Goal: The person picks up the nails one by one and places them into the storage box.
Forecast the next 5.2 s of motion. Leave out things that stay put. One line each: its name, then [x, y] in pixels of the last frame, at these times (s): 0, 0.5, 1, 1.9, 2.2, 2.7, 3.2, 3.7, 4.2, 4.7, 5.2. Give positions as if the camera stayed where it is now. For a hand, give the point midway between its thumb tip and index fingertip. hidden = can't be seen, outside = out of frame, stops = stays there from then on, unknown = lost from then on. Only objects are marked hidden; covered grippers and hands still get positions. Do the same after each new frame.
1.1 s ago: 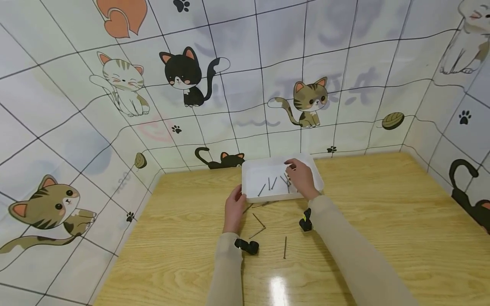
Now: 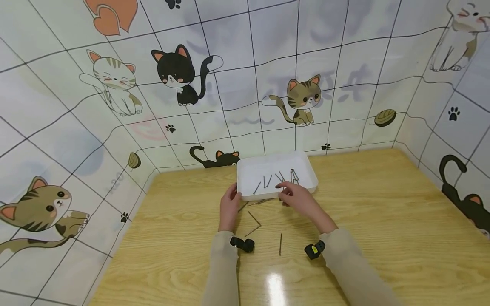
thin metal nail: [280, 245] [280, 245] [280, 245] hidden hidden hidden hidden hidden [284, 221] [290, 197] [285, 181]
right hand: [280, 191] [278, 218] [284, 235] [282, 236] [282, 228] [288, 227] [289, 227] [286, 227] [284, 219] [292, 195] [285, 179]

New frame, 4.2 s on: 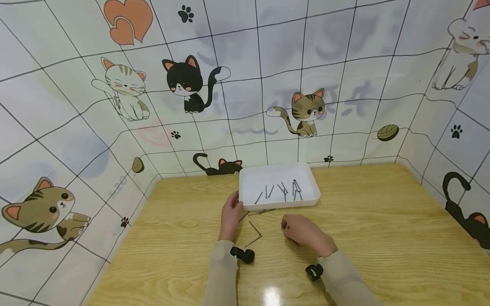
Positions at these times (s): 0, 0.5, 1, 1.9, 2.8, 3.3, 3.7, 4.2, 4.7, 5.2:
thin metal nail: [286, 231] [293, 207] [287, 190] [274, 188] [276, 192] [276, 193] stops
right hand: [286, 229] [295, 205] [288, 189] [276, 186] [279, 193] [279, 194] [278, 195] [279, 194] [279, 190] [280, 185]

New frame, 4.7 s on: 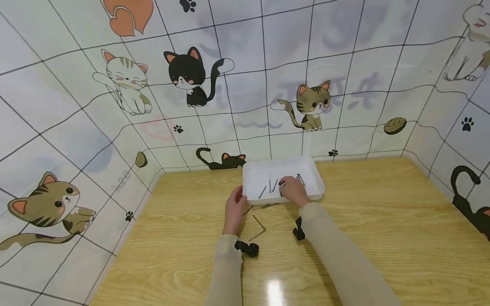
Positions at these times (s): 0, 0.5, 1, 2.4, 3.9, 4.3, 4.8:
right hand: [283, 186] [284, 180] [285, 181] [273, 207] [263, 235] [265, 236] [268, 237]

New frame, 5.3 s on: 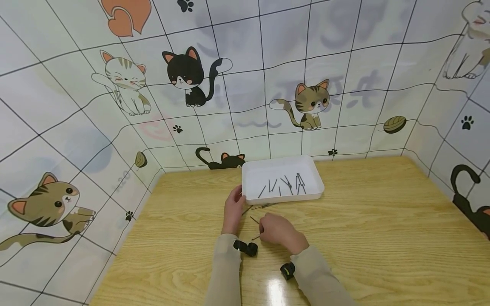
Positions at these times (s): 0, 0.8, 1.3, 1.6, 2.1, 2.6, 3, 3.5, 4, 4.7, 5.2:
thin metal nail: [259, 235] [263, 220] [268, 216] [271, 214] [273, 206] [274, 189] [267, 179] [267, 172] [262, 175] stops
right hand: [267, 237] [267, 226] [271, 220] [274, 217] [276, 205] [276, 189] [269, 177] [269, 169] [263, 174] [264, 179] [263, 183]

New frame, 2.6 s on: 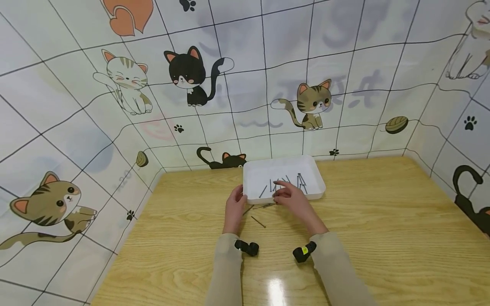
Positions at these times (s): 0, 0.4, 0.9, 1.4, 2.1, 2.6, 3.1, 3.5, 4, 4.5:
thin metal nail: [276, 189] [269, 179] [268, 172] [263, 175] [263, 178] [260, 177] [261, 182] stops
right hand: [278, 189] [270, 177] [270, 169] [265, 173] [265, 179] [264, 183] [267, 183] [265, 176] [268, 178] [285, 183]

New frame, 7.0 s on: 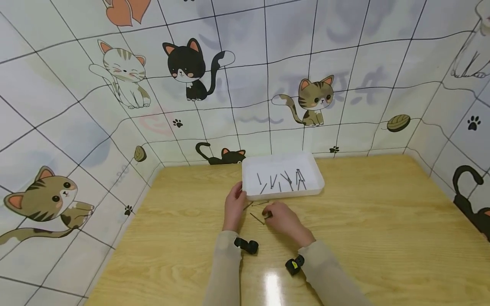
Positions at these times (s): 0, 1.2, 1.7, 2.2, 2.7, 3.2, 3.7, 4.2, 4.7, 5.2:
thin metal nail: [269, 214] [276, 217] [278, 217] [280, 215] [282, 208] [291, 190] [295, 173] [290, 169] [291, 171] [292, 172]
right hand: [268, 218] [278, 216] [282, 219] [285, 218] [284, 210] [291, 189] [298, 172] [293, 167] [293, 171] [294, 175]

